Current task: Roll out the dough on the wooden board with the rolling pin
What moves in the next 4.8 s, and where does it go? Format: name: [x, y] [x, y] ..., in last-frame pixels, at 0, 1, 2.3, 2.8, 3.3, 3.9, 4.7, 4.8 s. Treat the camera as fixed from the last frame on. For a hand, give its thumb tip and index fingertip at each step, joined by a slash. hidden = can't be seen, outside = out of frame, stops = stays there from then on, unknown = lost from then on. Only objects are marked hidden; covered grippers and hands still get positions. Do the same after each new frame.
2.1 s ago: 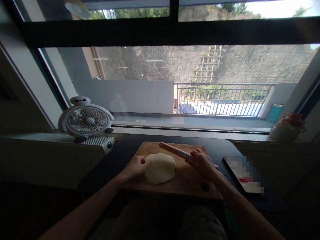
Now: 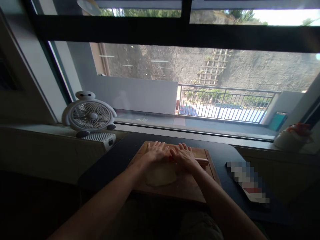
wooden rolling pin: [178, 159] [180, 164] [176, 157] [177, 166] [174, 155] [177, 158] [179, 163] [177, 156]
left hand: [168, 149]/[165, 145] [164, 159]/[163, 151] [165, 146]/[162, 142] [160, 168]/[161, 156] [165, 146]/[162, 144] [164, 150]/[161, 145] [164, 157]/[162, 149] [167, 145]/[164, 142]
right hand: [172, 153]/[173, 148] [168, 166]/[172, 156] [169, 147]/[173, 146] [168, 174]/[173, 159] [168, 147]/[171, 146] [168, 152]/[171, 148] [168, 161]/[172, 152] [169, 148]/[172, 146]

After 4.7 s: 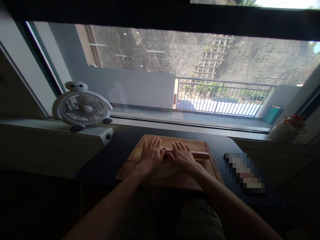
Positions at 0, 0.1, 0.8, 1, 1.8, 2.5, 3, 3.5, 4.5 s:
wooden rolling pin: [179, 154] [177, 147] [196, 148] [195, 148] [179, 158] [180, 161] [178, 153] [175, 147] [175, 147]
left hand: [164, 149]/[161, 141] [166, 137]/[163, 134] [165, 152]/[157, 150] [165, 152]/[160, 149] [166, 146]/[165, 143] [164, 158]/[164, 148] [165, 151]/[164, 144] [164, 140]/[161, 136] [164, 143]/[162, 139]
right hand: [169, 153]/[172, 144] [169, 140]/[171, 138] [191, 147]/[193, 146] [190, 148]/[192, 147] [174, 156]/[175, 152] [177, 162]/[175, 153] [175, 150]/[175, 147] [171, 140]/[172, 140] [168, 143]/[169, 142]

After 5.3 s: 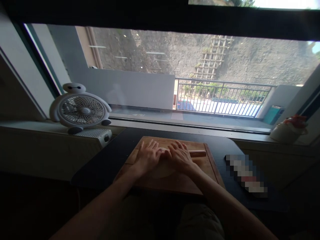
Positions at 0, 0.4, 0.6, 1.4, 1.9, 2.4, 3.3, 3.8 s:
wooden rolling pin: [175, 154] [176, 153] [174, 149] [173, 149] [177, 163] [173, 147] [181, 151] [190, 148]
left hand: [160, 151]/[159, 144] [162, 148]/[157, 139] [163, 138]/[161, 136] [160, 139]/[159, 139] [159, 170]/[159, 155] [162, 139]/[161, 137] [159, 138]/[157, 139] [164, 154]/[160, 150]
right hand: [167, 152]/[168, 148] [179, 148]/[179, 144] [178, 139]/[178, 140] [181, 141]/[181, 141] [188, 173]/[186, 157] [177, 141]/[178, 140] [183, 152]/[183, 149] [192, 152]/[192, 148]

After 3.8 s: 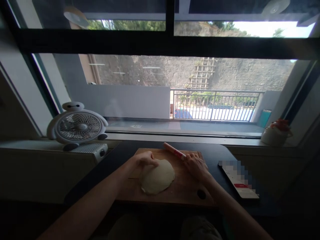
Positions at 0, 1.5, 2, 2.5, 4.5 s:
wooden rolling pin: [184, 157] [175, 167] [176, 163] [175, 164] [175, 160]
left hand: [159, 165]/[155, 161] [165, 159]/[163, 154] [164, 150]/[163, 149] [164, 152]/[164, 150] [163, 150]/[162, 148]
right hand: [186, 161]/[187, 157] [181, 160]/[181, 161] [180, 153]/[180, 155] [180, 153]/[180, 156] [177, 152]/[177, 153]

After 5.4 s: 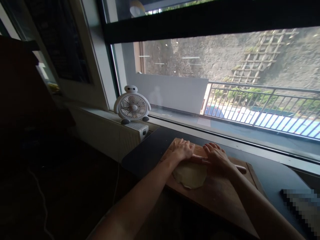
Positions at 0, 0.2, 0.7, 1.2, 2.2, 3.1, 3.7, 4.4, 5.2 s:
wooden rolling pin: [207, 161] [213, 175] [204, 156] [212, 177] [213, 176] [232, 168] [233, 167] [220, 166] [219, 164]
flat round of pale dough: [190, 174] [190, 174] [190, 174] [190, 174] [190, 174] [190, 169] [199, 165] [202, 172] [202, 172]
right hand: [205, 150]/[204, 148] [209, 173]/[206, 163] [202, 142]/[202, 143] [207, 179]/[204, 166] [205, 181]/[203, 165] [228, 168]/[229, 170] [232, 169]/[232, 170] [224, 155]/[223, 154] [221, 158]/[219, 155]

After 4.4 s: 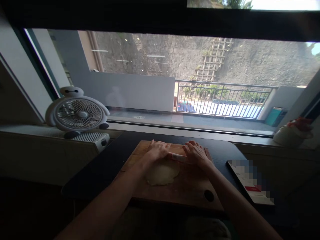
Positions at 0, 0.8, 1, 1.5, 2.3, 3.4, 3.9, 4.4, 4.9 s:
wooden rolling pin: [182, 159] [181, 157] [179, 163] [179, 164] [181, 165] [182, 167] [178, 156] [176, 156] [175, 161]
flat round of pale dough: [162, 172] [162, 172] [162, 172] [158, 172] [160, 174] [169, 184] [168, 170] [169, 175] [176, 180]
left hand: [171, 147]/[170, 143] [167, 149]/[167, 147] [145, 155]/[147, 149] [144, 156]/[144, 161] [150, 161]/[149, 165] [159, 169]/[159, 172] [160, 161]/[161, 163] [155, 175]/[161, 165] [163, 175]/[166, 178]
right hand: [184, 147]/[184, 147] [181, 151]/[181, 148] [178, 161]/[177, 159] [156, 146]/[159, 149] [154, 148]/[161, 149] [154, 150]/[158, 153] [163, 146]/[165, 148] [163, 148]/[165, 149] [168, 154]/[169, 155]

